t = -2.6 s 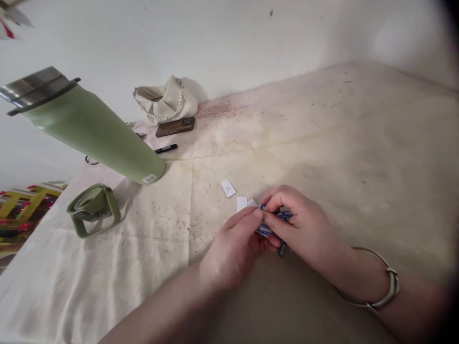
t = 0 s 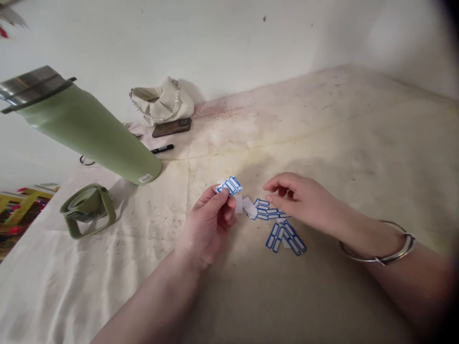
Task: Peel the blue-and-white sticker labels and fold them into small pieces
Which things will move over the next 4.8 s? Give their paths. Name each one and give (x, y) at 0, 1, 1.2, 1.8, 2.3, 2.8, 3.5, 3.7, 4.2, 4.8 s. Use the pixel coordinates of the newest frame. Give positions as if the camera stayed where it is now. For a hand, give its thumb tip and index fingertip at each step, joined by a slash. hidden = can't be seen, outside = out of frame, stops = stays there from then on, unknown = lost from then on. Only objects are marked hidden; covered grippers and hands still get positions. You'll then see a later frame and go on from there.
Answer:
stack of blue-and-white sticker labels: (229, 186) (234, 190) (240, 196) (257, 223) (258, 216) (258, 211) (254, 206) (254, 206) (236, 194) (222, 186)
white-backed sticker label: (250, 207) (254, 203) (274, 183) (266, 221) (268, 215) hidden hidden hidden hidden hidden
left hand: (229, 189)/(228, 197) (232, 192)/(231, 200) (240, 196)/(238, 204) (271, 230)/(263, 229) (261, 214)/(257, 221) (259, 212)/(260, 218) (254, 208)/(256, 215) (254, 207)/(253, 211) (236, 194)/(235, 198) (220, 188)/(220, 193)
right hand: (266, 196)/(265, 192) (258, 198)/(262, 201) (274, 180)/(280, 184) (266, 219)/(261, 230) (267, 211)/(262, 221) (268, 208)/(261, 216) (258, 205)/(257, 209) (259, 205)/(265, 216) (266, 215)/(263, 212) (247, 247)/(233, 219)

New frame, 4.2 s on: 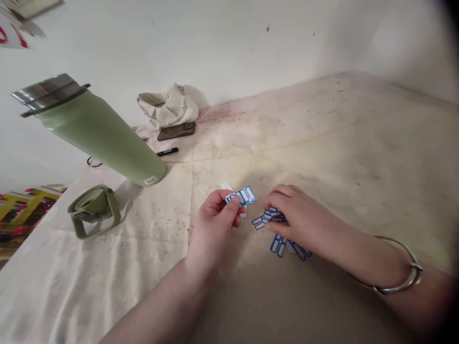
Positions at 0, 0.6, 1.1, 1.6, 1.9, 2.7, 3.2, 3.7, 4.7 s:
stack of blue-and-white sticker labels: (241, 197) (227, 189) (230, 189) (232, 192) (234, 193) (238, 195) (256, 206) (260, 212) (266, 213)
white-backed sticker label: (243, 212) (243, 212) (262, 199) (253, 214) (252, 212) hidden hidden hidden hidden
left hand: (241, 197)/(240, 201) (226, 190)/(225, 195) (227, 191)/(228, 196) (229, 192)/(230, 197) (231, 193)/(232, 198) (235, 195)/(237, 201) (256, 205)/(256, 211) (267, 214)/(264, 218) (266, 214)/(271, 211)
right hand: (270, 219)/(268, 215) (252, 251)/(237, 222) (265, 207)/(266, 208) (263, 209)/(255, 205) (255, 217)/(248, 207) (269, 202)/(263, 200) (270, 205)/(272, 200) (270, 202)/(273, 199) (262, 231)/(246, 202)

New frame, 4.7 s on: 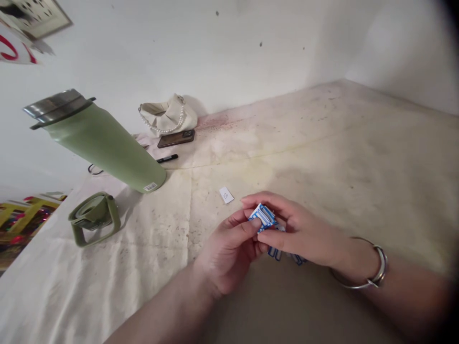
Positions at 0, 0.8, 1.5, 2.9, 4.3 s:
stack of blue-and-white sticker labels: (263, 217) (254, 211) (263, 216) (276, 176) (321, 200)
white-backed sticker label with a mark: (226, 195) (226, 195) (226, 195) (222, 199) (198, 235)
left hand: (262, 218)/(268, 215) (260, 214)/(258, 219) (258, 213)/(258, 217) (228, 202)/(225, 194) (189, 222)/(195, 227)
right hand: (259, 235)/(243, 206) (260, 211)/(263, 218) (259, 225)/(251, 211) (281, 176)/(284, 188) (329, 205)/(319, 212)

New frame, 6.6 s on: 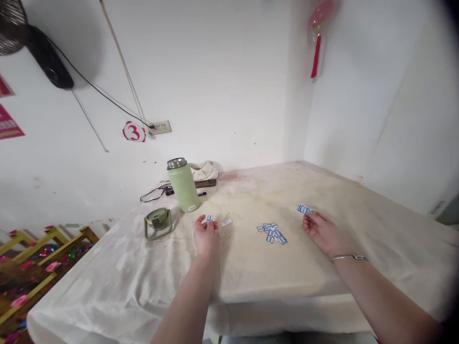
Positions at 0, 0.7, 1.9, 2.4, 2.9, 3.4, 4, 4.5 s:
stack of blue-and-white sticker labels: (306, 210) (304, 210) (304, 210) (295, 215) (258, 180) (254, 202) (252, 207) (256, 208)
white-backed sticker label with a mark: (209, 219) (213, 218) (217, 216) (243, 221) (261, 183) (258, 204) hidden hidden
left hand: (211, 221)/(208, 217) (214, 221)/(215, 222) (216, 219)/(216, 220) (241, 223)/(239, 226) (258, 183)/(251, 186) (254, 203)/(254, 204) (251, 209)/(251, 211) (252, 209)/(253, 212)
right hand: (305, 212)/(309, 214) (305, 212)/(311, 214) (307, 209)/(305, 211) (296, 215)/(300, 223) (259, 185)/(263, 187) (258, 199)/(260, 205) (259, 205)/(258, 204) (258, 209)/(257, 209)

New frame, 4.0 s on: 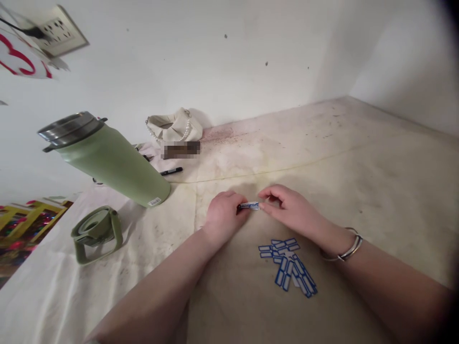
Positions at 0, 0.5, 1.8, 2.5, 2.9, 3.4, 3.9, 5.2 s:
stack of blue-and-white sticker labels: (249, 205) (256, 207) (256, 209) (257, 209) (256, 208) (255, 213) (250, 216) (235, 200)
white-backed sticker label: hidden hidden (210, 228) (224, 249) (233, 238) (256, 218) hidden hidden
left hand: (248, 209)/(247, 211) (249, 211)/(250, 213) (204, 235)/(204, 226) (220, 251)/(221, 243) (227, 236)/(222, 239) (247, 222)/(247, 223) (245, 220)/(246, 210) (233, 205)/(232, 207)
right hand: (261, 204)/(259, 199) (259, 209)/(258, 207) (261, 209)/(259, 211) (261, 209)/(259, 211) (261, 209)/(260, 212) (258, 213)/(259, 215) (255, 211)/(254, 212) (267, 246)/(260, 238)

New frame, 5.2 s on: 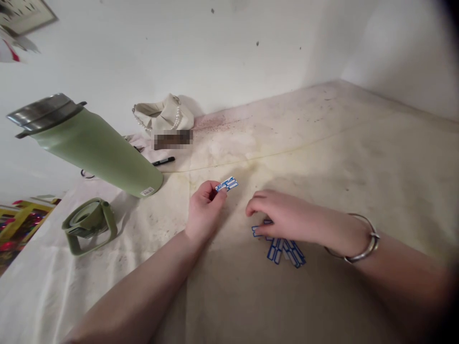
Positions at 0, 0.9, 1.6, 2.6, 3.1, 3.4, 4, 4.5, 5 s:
stack of blue-and-white sticker labels: (227, 184) (229, 186) (238, 194) (241, 196) (241, 195) (240, 197) (235, 192) stops
bunch of loose blue-and-white labels: (283, 248) (283, 248) (283, 248) (283, 248) (283, 248) (283, 248) (284, 251) (268, 225) (259, 214)
left hand: (225, 190)/(224, 192) (226, 191)/(226, 194) (240, 201)/(237, 203) (242, 201)/(241, 202) (240, 201)/(243, 203) (240, 201)/(244, 201) (236, 194)/(238, 196) stops

